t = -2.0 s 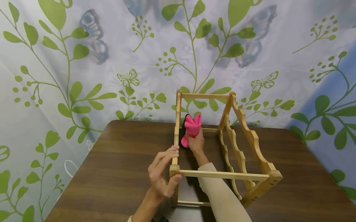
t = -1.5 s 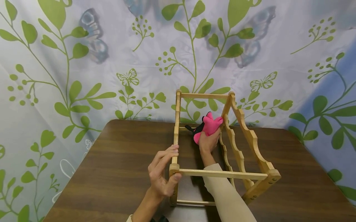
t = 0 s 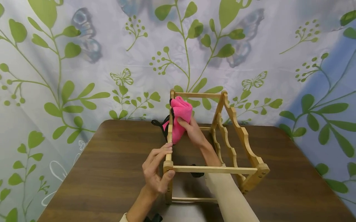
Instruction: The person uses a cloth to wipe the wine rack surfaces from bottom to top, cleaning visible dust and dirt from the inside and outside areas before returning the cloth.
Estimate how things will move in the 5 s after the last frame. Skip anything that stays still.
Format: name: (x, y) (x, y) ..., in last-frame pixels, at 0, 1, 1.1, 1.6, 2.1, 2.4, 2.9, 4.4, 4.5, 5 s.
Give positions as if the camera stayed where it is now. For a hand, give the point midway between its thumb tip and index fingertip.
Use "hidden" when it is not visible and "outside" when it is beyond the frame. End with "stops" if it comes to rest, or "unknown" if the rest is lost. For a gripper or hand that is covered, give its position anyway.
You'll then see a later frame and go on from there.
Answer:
pink cloth with black trim: (179, 116) (178, 150) (178, 151) (179, 140) (192, 128) (186, 124) (178, 123) (168, 136) (169, 137) (177, 171)
right hand: (179, 113) (183, 153) (184, 154) (185, 140) (204, 120) (199, 116) (179, 119) (173, 136) (173, 140) (174, 156)

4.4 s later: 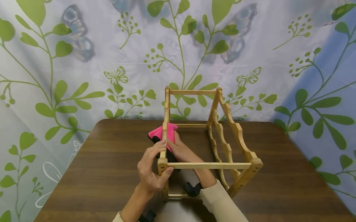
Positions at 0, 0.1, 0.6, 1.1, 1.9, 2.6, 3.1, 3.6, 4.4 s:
pink cloth with black trim: (164, 134) (164, 135) (172, 168) (171, 153) (177, 132) (176, 130) (172, 131) (169, 133) (172, 149)
right hand: (168, 134) (168, 137) (170, 154) (170, 148) (181, 128) (179, 133) (170, 133) (165, 136) (169, 147)

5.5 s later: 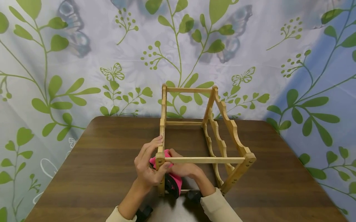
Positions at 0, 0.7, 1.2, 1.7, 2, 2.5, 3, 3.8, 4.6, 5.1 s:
pink cloth with black trim: (173, 179) (171, 160) (179, 162) (178, 193) (175, 160) (212, 161) (275, 172) (237, 179) (224, 199) (223, 198)
left hand: (167, 153) (167, 151) (167, 150) (163, 151) (160, 151) (160, 151) (160, 151) (159, 149) (162, 148) (206, 159)
right hand: (165, 163) (170, 151) (182, 167) (185, 199) (171, 170) (213, 169) (278, 167) (240, 170) (225, 194) (224, 191)

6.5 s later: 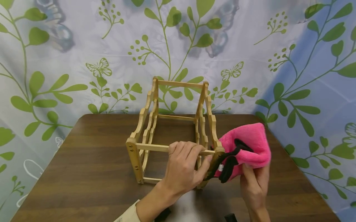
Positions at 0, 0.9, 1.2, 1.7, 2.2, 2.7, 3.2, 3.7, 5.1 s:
wooden wine rack: (176, 131) (170, 134) (171, 135) (169, 136) (170, 136) (171, 135) (173, 134) (173, 134) (170, 132)
pink cloth with black trim: (244, 150) (214, 153) (214, 142) (214, 127) (218, 115) (222, 113) (228, 113) (229, 114) (179, 166)
left hand: (210, 154) (197, 158) (197, 160) (191, 163) (178, 166) (170, 162) (162, 159) (160, 158) (156, 155)
right hand: (249, 152) (223, 147) (222, 137) (222, 121) (226, 109) (231, 107) (237, 106) (239, 107) (175, 175)

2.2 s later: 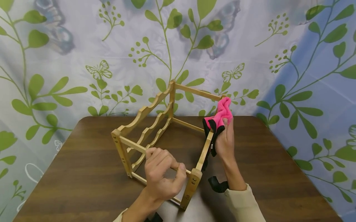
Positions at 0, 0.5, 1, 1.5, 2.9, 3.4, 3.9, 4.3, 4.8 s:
pink cloth with black trim: (220, 117) (224, 115) (230, 115) (231, 116) (181, 169) (182, 169) (183, 164) stops
left hand: (181, 169) (172, 165) (164, 163) (162, 161) (158, 158) (159, 153) (155, 154) (150, 153) (147, 153)
right hand: (228, 111) (233, 109) (240, 108) (241, 109) (177, 179) (166, 184) (169, 174) (171, 168) (175, 167)

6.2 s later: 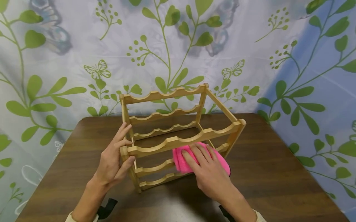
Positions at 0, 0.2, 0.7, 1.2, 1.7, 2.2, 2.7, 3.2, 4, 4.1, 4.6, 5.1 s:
pink cloth with black trim: (197, 158) (203, 159) (215, 154) (213, 154) (211, 160) (209, 161) (184, 161) (148, 177) (148, 175) (149, 175) (159, 174) (171, 173)
left hand: (134, 149) (133, 149) (129, 146) (123, 140) (121, 134) stops
right hand: (193, 160) (197, 157) (211, 154) (206, 156) (201, 160) (196, 159) (169, 167) (134, 193) (140, 182) (140, 182) (151, 179) (163, 176)

